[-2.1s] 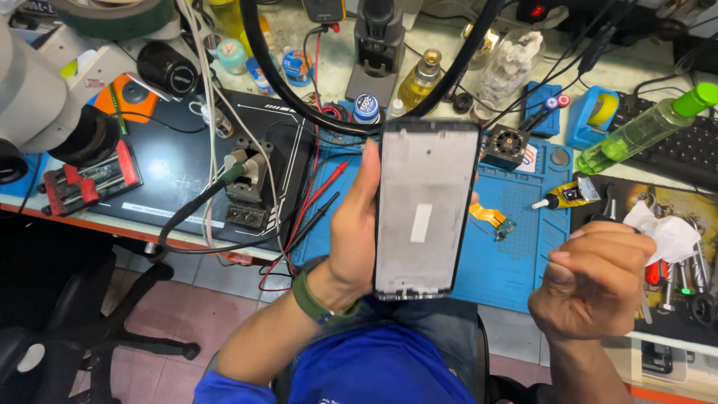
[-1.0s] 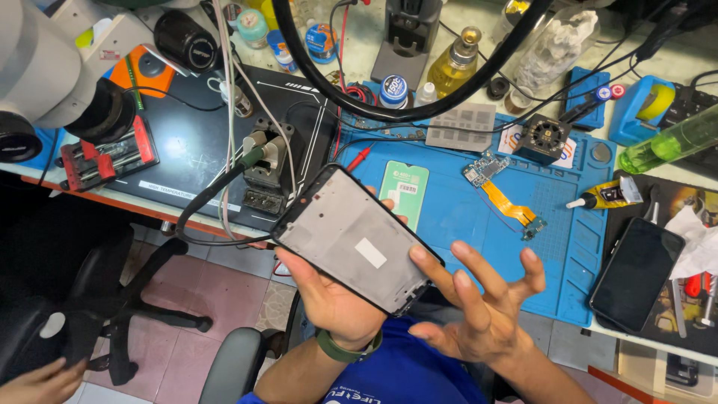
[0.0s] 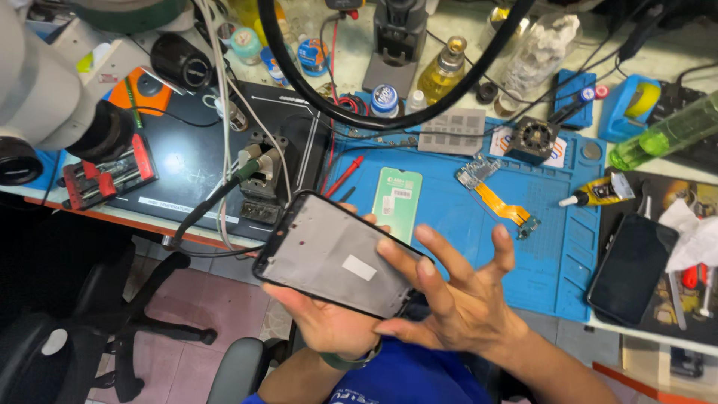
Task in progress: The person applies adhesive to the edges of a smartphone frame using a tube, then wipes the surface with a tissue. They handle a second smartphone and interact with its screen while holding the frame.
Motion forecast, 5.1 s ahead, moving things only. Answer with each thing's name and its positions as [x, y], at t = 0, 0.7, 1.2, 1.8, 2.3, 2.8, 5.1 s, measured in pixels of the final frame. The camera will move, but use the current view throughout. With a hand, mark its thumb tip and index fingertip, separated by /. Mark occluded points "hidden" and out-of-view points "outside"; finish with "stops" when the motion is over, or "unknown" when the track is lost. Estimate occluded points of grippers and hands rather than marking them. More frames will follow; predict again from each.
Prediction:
smartphone frame with grey inner plate: [340, 257] [327, 272] [352, 292] [331, 286] [388, 316] [412, 262] [396, 266]
crumpled white tissue: [551, 39] [551, 39] [551, 39] [551, 39] [551, 39] [551, 39] [467, 22]
left hand: [259, 290]/[302, 208] [239, 312]/[293, 226] [274, 329]/[317, 234] [259, 343]/[318, 238] [297, 329]/[359, 224] [334, 268]/[400, 208] [350, 239]/[402, 219]
right hand: [375, 327]/[421, 268] [379, 340]/[431, 287] [389, 354]/[435, 307] [395, 367]/[446, 316] [649, 360]/[659, 353] [490, 356]/[610, 332] [463, 6]/outside

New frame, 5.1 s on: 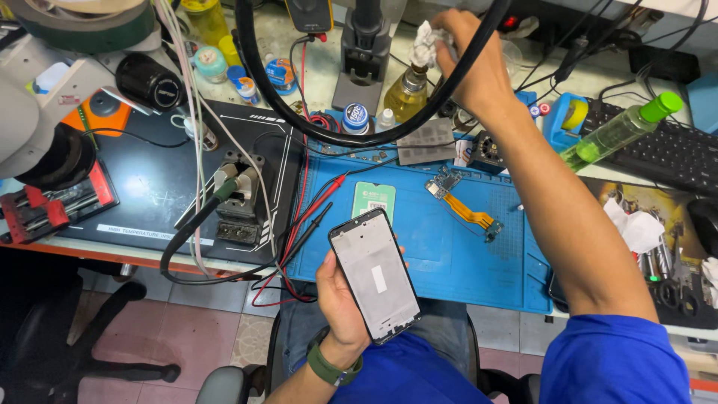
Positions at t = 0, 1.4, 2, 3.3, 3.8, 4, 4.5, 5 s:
smartphone frame with grey inner plate: [375, 276] [359, 257] [342, 264] [341, 296] [339, 327] [341, 334] [330, 348] [329, 349]
crumpled white tissue: [427, 47] [423, 64] [427, 66] [394, 289] [372, 297] [379, 297] [389, 294] [391, 305]
left hand: [328, 253]/[377, 229] [297, 235]/[358, 197] [267, 267]/[338, 213] [285, 367]/[322, 254] outside/[326, 279] outside/[323, 284] outside/[308, 310] outside/[307, 293]
right hand: [422, 32]/[420, 7] [415, 62]/[400, 50] [418, 67]/[397, 54] [389, 304]/[392, 278] [369, 310]/[369, 289] [377, 309]/[377, 288] [379, 315]/[379, 291] [383, 317]/[384, 295]

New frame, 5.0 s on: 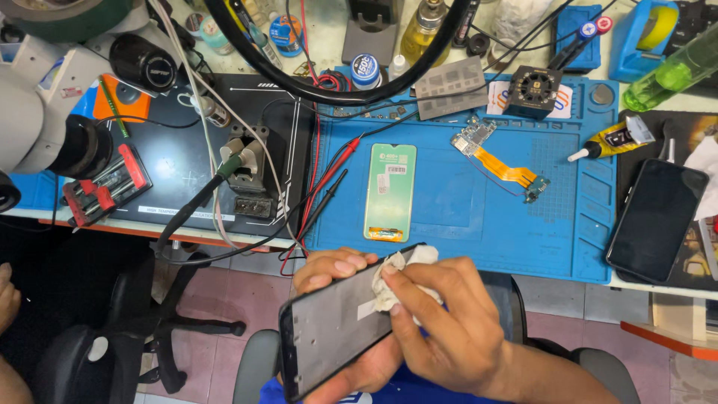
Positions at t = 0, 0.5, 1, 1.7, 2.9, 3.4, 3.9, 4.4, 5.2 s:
smartphone frame with grey inner plate: [346, 322] [387, 220] [417, 233] [408, 232] [422, 229] stops
crumpled white tissue: [401, 281] [426, 249] [405, 214] [606, 111] stops
left hand: [302, 395]/[323, 266] [309, 217]/[382, 158] [350, 203]/[425, 168] [347, 189]/[435, 174] [385, 185]/[444, 186] [382, 185]/[443, 189] stops
right hand: [403, 290]/[399, 269] [441, 260]/[432, 238] [410, 266]/[384, 233] [631, 157]/[655, 126] [647, 239]/[709, 208] [597, 252]/[676, 222] [611, 253]/[689, 222] outside/[681, 300] [632, 285]/[625, 268]

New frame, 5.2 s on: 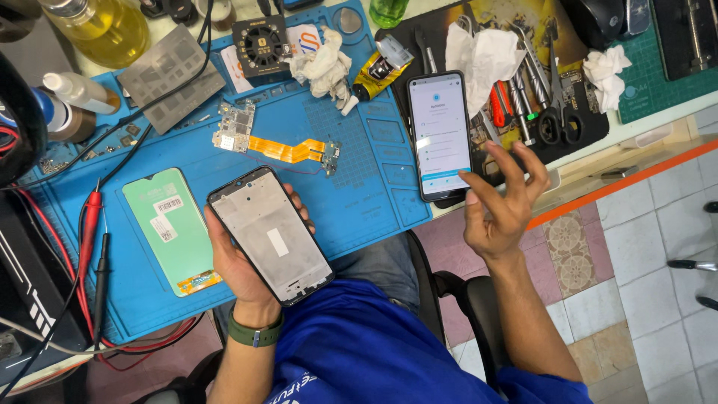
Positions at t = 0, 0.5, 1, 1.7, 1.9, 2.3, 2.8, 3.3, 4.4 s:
right hand: [468, 189]/[459, 176] [513, 178]/[517, 167] [454, 90]/[451, 62] [504, 175]/[523, 154] [480, 185]/[500, 160] [474, 184]/[484, 164] [478, 179]/[484, 163] [484, 173]/[491, 160] [481, 162]/[487, 139]

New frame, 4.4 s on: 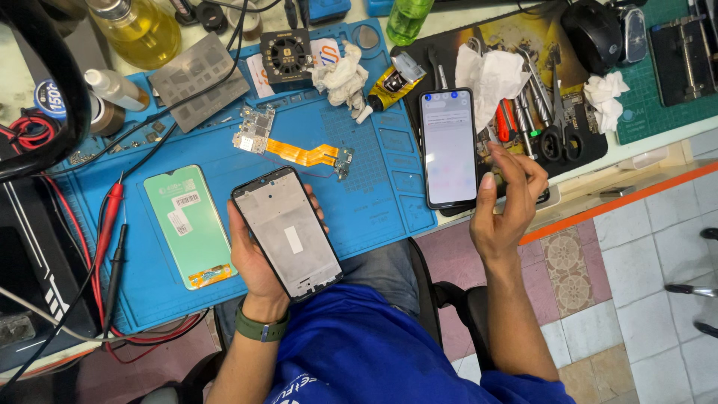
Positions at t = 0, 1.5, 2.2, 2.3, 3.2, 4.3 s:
right hand: [484, 175]/[490, 153] [506, 153]/[513, 141] [480, 159]/[480, 142] [489, 167]/[490, 157] [464, 177]/[469, 148] [438, 173]/[451, 140]

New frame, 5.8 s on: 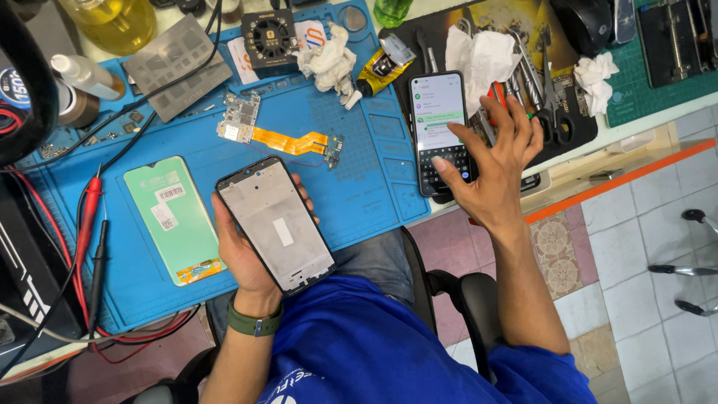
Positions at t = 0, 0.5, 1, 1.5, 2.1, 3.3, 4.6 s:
smartphone frame with grey inner plate: [275, 226] [272, 225] [271, 225] [272, 224] [274, 224] [280, 227] [299, 202]
left hand: [208, 199]/[280, 168] [206, 199]/[277, 166] [205, 199]/[277, 166] [206, 198]/[278, 166] [209, 197]/[281, 166] [216, 200]/[291, 173] [241, 184]/[298, 151]
right hand: [432, 163]/[449, 132] [452, 197]/[469, 169] [452, 189]/[476, 152] [441, 175]/[465, 140] [502, 152]/[497, 168] [460, 162]/[454, 138] [487, 139]/[487, 135]

